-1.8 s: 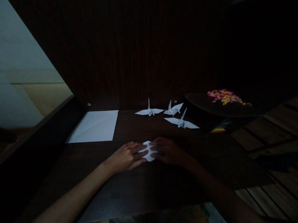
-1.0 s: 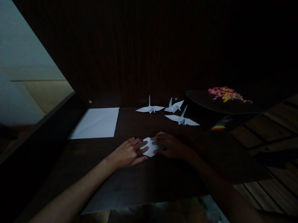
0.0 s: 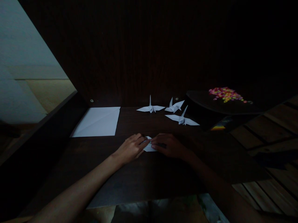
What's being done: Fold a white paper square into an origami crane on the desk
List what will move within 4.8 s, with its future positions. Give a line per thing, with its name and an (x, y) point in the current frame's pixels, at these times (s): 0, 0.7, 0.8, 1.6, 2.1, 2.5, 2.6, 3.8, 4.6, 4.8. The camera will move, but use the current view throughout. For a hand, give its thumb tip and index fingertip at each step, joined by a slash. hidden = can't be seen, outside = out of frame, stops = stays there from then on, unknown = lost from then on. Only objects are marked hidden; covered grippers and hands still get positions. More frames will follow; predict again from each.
partly folded white origami paper: (149, 144) (147, 140) (147, 142) (151, 158) (153, 162) (153, 162) (153, 162) (147, 143) (151, 145) (151, 145)
left hand: (143, 148)/(150, 141) (149, 140)/(146, 140) (149, 142)/(146, 143) (153, 149)/(149, 158) (155, 155)/(154, 156) (155, 157)/(154, 158) (155, 157)/(155, 157) (147, 137)/(141, 129) (146, 146)/(151, 141) (146, 146)/(149, 143)
right hand: (153, 147)/(150, 145) (153, 142)/(152, 135) (152, 142)/(151, 135) (152, 138)/(154, 142) (153, 137)/(156, 143) (152, 137)/(156, 144) (152, 137)/(156, 144) (149, 141)/(149, 134) (152, 141)/(148, 134) (152, 139)/(149, 135)

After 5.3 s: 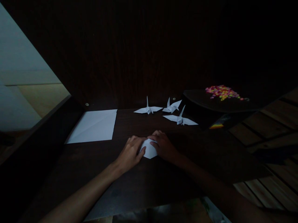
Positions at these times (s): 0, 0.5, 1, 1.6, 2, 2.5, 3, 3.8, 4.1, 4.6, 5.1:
partly folded white origami paper: (149, 149) (149, 149) (150, 150) (150, 151) (151, 156) (156, 155) stops
left hand: (145, 148)/(149, 141) (145, 148)/(149, 143) (145, 148)/(148, 145) (146, 150)/(148, 147) (149, 156)/(149, 152) (153, 162)/(153, 155) (150, 159)/(152, 147) (152, 158)/(151, 135) (150, 156)/(151, 141) stops
right hand: (152, 141)/(146, 139) (151, 142)/(148, 144) (151, 148)/(149, 144) (152, 146)/(149, 144) (155, 143)/(149, 145) (152, 143)/(148, 142) (154, 153)/(149, 147) (154, 152)/(146, 150) (153, 152)/(147, 151) (153, 153)/(146, 150) (153, 155)/(147, 151)

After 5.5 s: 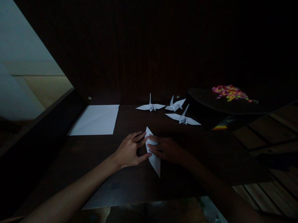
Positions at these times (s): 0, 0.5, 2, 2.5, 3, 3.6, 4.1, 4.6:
left hand: (149, 156)/(150, 138) (150, 159)/(149, 138) (150, 153)/(148, 147) (150, 153)/(149, 145) (150, 153)/(148, 146) (150, 152)/(148, 142) (149, 152)/(148, 139) (149, 152)/(146, 139)
right hand: (151, 151)/(147, 149) (151, 151)/(147, 149) (149, 146)/(145, 143) (151, 144)/(145, 141) (148, 138)/(146, 137) (144, 137)/(143, 135) (146, 135)/(143, 135) (146, 134)/(142, 135)

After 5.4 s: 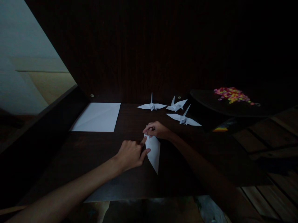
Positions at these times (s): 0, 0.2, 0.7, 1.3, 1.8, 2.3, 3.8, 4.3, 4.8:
partly folded white origami paper: (153, 148) (153, 148) (152, 148) (152, 148) (152, 146) (147, 137) stops
left hand: (149, 150)/(145, 137) (149, 150)/(145, 137) (149, 150)/(145, 136) (149, 150)/(141, 132) (147, 144)/(147, 140) (146, 142)/(144, 142) (147, 141)/(144, 143) (146, 141)/(142, 144) (145, 141)/(141, 144)
right hand: (146, 134)/(143, 134) (146, 133)/(143, 134) (146, 133)/(142, 134) (148, 138)/(143, 133) (146, 141)/(145, 136) (149, 144)/(150, 142) (154, 143)/(156, 143) (151, 144)/(155, 144) (152, 144)/(155, 141)

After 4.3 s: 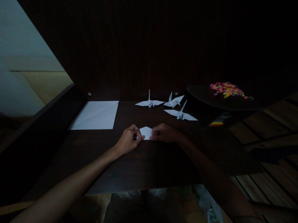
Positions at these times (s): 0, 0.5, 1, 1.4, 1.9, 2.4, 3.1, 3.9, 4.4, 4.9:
left hand: (145, 136)/(141, 140) (144, 136)/(140, 140) (138, 139)/(150, 140) (139, 141)/(149, 139) (140, 141)/(149, 139) (148, 138)/(147, 137) (148, 137)/(146, 138) (148, 137)/(146, 138) stops

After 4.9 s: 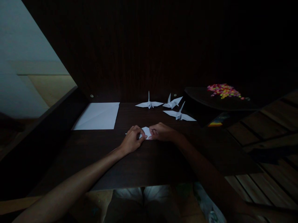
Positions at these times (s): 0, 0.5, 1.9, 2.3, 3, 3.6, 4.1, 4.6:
left hand: (145, 136)/(145, 137) (143, 135)/(144, 136) (139, 139)/(146, 139) (143, 149)/(145, 138) (156, 157)/(149, 139) (156, 158)/(151, 142) (154, 155)/(146, 140) (154, 154)/(147, 143)

